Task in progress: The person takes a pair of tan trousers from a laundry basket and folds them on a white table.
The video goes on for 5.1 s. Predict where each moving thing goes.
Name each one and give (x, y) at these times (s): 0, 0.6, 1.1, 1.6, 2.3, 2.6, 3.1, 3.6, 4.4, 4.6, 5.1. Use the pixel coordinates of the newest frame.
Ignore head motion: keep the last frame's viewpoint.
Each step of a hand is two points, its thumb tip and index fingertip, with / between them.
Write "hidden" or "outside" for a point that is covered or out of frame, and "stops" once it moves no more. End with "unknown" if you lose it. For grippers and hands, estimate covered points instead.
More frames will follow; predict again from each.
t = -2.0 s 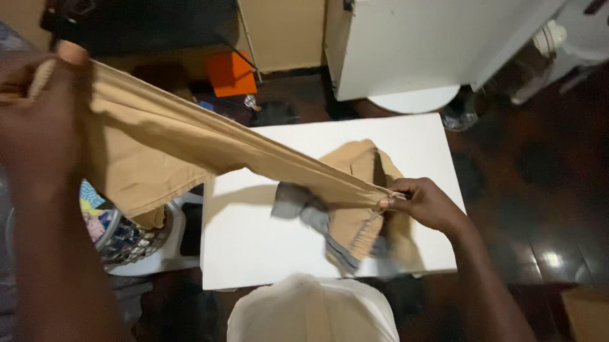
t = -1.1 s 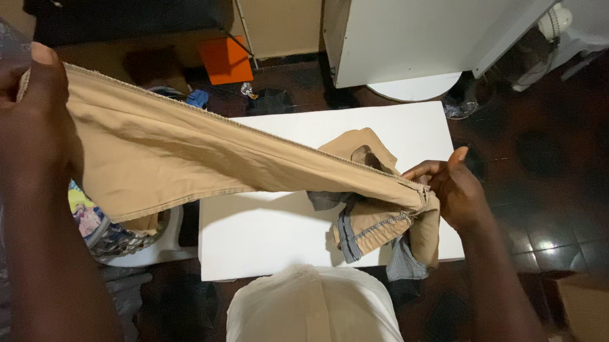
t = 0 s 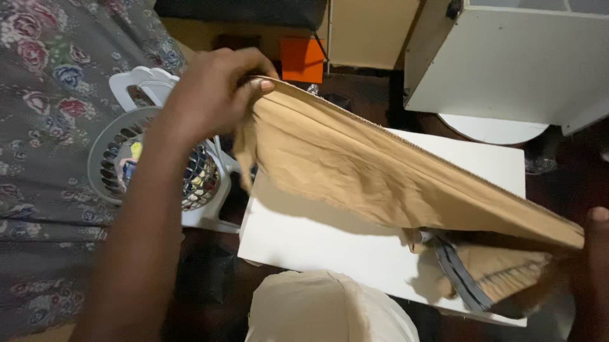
tan trousers: (404, 195) (395, 198) (381, 215) (392, 221) (390, 211) (368, 213) (374, 209) (384, 213) (386, 215) (387, 216) (394, 217)
left hand: (274, 84)/(270, 74) (304, 160)/(313, 101) (392, 186)/(377, 187) (381, 222)/(379, 197) (367, 181)/(371, 178) (350, 146)/(351, 162) (362, 152)/(367, 172) (377, 177)/(382, 189) (370, 187)/(375, 198) (370, 187)/(379, 201) (380, 194)/(384, 207)
right hand: (580, 223)/(564, 246) (468, 212)/(460, 222) (415, 210)/(410, 203) (412, 202)/(410, 211) (445, 200)/(441, 213) (425, 217)/(421, 228) (399, 183)/(390, 176) (405, 208)/(402, 201) (408, 208)/(409, 199) (407, 213)/(405, 202) (412, 225)/(415, 222)

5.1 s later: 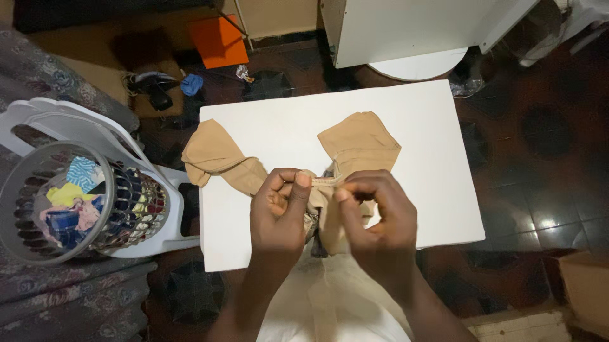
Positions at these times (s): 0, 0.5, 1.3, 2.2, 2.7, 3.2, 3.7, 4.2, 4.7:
tan trousers: (324, 195) (316, 206) (315, 210) (311, 207) (279, 201) (289, 207) (308, 212) (297, 215) (308, 221)
left hand: (303, 176)/(313, 186) (285, 177)/(296, 187) (301, 203)/(296, 189) (303, 169)/(307, 184) (234, 124)/(244, 142) (233, 125)/(240, 139) (316, 195)/(307, 200) (286, 173)/(280, 165) (310, 210)/(305, 187)
right hand: (342, 197)/(344, 194) (328, 203)/(326, 193) (371, 179)/(363, 187) (339, 198)/(339, 207) (340, 195)/(334, 200) (330, 201)/(348, 221) (334, 192)/(338, 205) (326, 192)/(332, 196) (329, 184)/(335, 196)

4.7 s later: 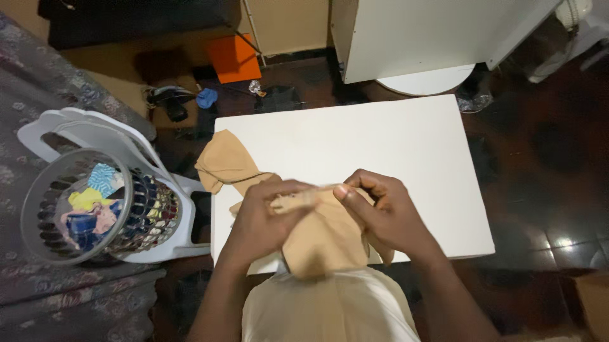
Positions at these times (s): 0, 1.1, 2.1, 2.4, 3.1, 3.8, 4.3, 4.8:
tan trousers: (316, 226) (294, 203) (307, 203) (310, 209) (314, 197) (306, 159) (316, 164) (324, 171)
left hand: (318, 215)/(314, 193) (272, 142)/(273, 160) (185, 130)/(188, 136) (182, 145)/(185, 149) (191, 142)/(187, 147) (346, 218)/(345, 209) (376, 223)/(376, 227) (363, 218)/(354, 222)
right hand: (338, 190)/(342, 202) (342, 211)/(345, 219) (469, 202)/(463, 205) (483, 187)/(465, 196) (485, 170)/(445, 168) (424, 168)/(415, 163) (400, 194)/(416, 153) (402, 211)/(408, 177)

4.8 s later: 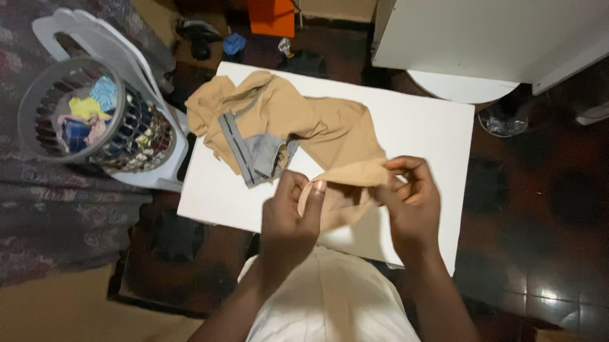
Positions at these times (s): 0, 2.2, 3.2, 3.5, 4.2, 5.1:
tan trousers: (300, 133) (254, 148) (288, 178) (262, 202) (303, 149) (300, 166)
left hand: (323, 188)/(315, 191) (299, 189)/(300, 187) (229, 147)/(239, 136) (175, 115)/(200, 107) (237, 150)/(225, 146) (276, 191)/(271, 151)
right hand: (366, 195)/(384, 163) (300, 222)/(321, 158) (403, 246)/(411, 233) (416, 189)/(436, 180) (355, 199)/(365, 205) (308, 199)/(336, 166)

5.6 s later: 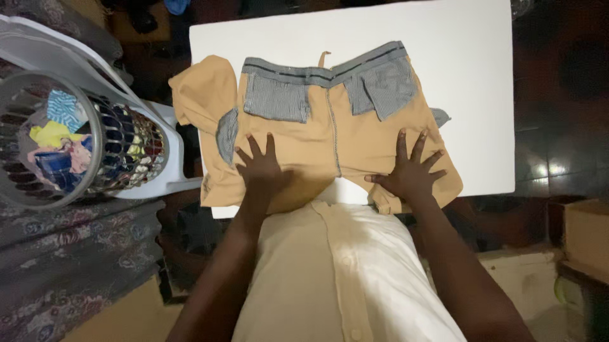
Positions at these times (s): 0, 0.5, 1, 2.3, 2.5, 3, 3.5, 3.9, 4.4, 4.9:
tan trousers: (328, 138) (324, 138) (322, 137) (326, 137) (327, 141) (299, 142) (306, 145) (306, 140) (314, 145) (303, 152)
left hand: (291, 174)/(268, 136) (287, 114)/(289, 109) (281, 90)/(280, 101) (305, 187)/(282, 138) (307, 189)/(286, 139) (278, 169)/(276, 163) (271, 128)/(278, 117) (315, 148)/(323, 148) (324, 190)/(325, 187) (277, 132)/(242, 133)
right hand: (365, 178)/(403, 130) (363, 180)/(401, 133) (363, 179)/(401, 133) (401, 77)/(426, 72) (395, 67)/(403, 64) (350, 198)/(339, 178) (380, 200)/(381, 190) (367, 162)/(369, 161) (369, 178)/(381, 158) (366, 197)/(360, 188)

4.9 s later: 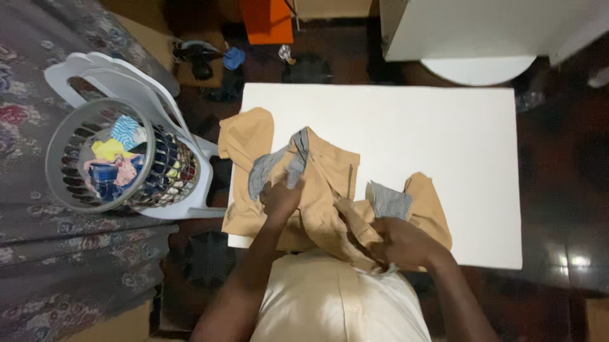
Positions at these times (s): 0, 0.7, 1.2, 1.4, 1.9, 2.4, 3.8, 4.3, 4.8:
tan trousers: (322, 198) (317, 176) (368, 89) (391, 49) (318, 156) (314, 161) (340, 174) (331, 174) (330, 178)
left hand: (301, 177)/(270, 173) (362, 204)/(364, 184) (337, 52)/(339, 5) (253, 41)/(261, 7) (305, 211)/(305, 198) (336, 211)/(334, 175) (361, 180)/(357, 171) (355, 196)/(350, 181) (352, 217)/(349, 198)
right hand: (374, 247)/(370, 239) (388, 200)/(401, 187) (608, 3)/outside outside (366, 234)/(368, 217) (348, 222)/(359, 191) (376, 199)/(390, 170) (370, 204)/(373, 184) (367, 215)/(374, 196)

